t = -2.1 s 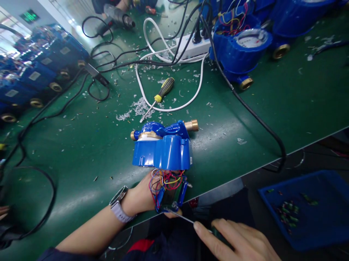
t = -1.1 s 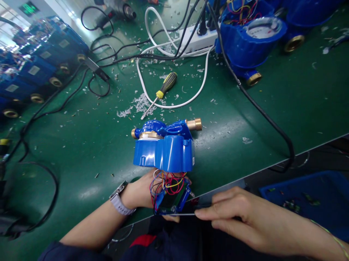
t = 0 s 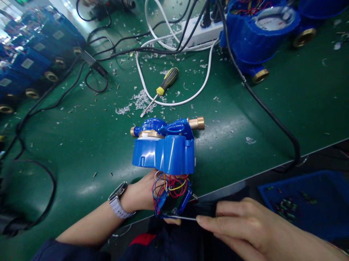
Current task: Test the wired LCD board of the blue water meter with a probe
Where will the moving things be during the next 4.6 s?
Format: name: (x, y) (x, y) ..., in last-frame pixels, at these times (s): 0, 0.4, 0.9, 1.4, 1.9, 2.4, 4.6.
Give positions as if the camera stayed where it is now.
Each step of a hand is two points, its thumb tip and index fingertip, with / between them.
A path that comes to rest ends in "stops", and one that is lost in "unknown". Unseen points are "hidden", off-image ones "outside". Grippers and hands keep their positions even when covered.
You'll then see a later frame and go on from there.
blue water meter with wired LCD board: (165, 157) (165, 157) (165, 155) (166, 155) (165, 157) (165, 156) (155, 132)
thin metal probe with dark green handle: (195, 220) (193, 223) (190, 224) (194, 226) (198, 229) (203, 231) (266, 108)
left hand: (179, 222)/(190, 187) (179, 216)/(190, 187) (180, 223)/(192, 188) (179, 209)/(194, 187) (185, 210)/(196, 178) (187, 229)/(193, 189) outside
right hand: (224, 226)/(195, 225) (222, 231)/(194, 224) (215, 236)/(190, 222) (217, 250)/(169, 219) (208, 245)/(173, 219) (199, 239)/(183, 209) outside

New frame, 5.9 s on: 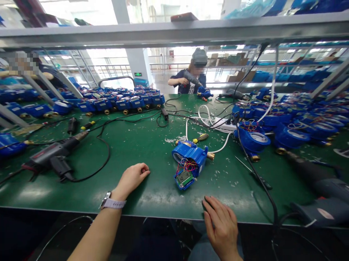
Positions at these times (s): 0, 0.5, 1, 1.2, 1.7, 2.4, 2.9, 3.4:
left hand: (149, 171)/(148, 172) (167, 156)/(164, 158) (168, 159)/(164, 161) (167, 159)/(164, 161) (171, 161)/(171, 146) (173, 163)/(173, 147) (173, 162)/(173, 147) (159, 154)/(161, 149)
right hand: (208, 211)/(203, 202) (228, 194)/(246, 183) (210, 168)/(218, 157) (205, 177)/(205, 164) (199, 178)/(201, 163) (209, 174)/(208, 162) (190, 221)/(190, 191) (192, 200)/(183, 197)

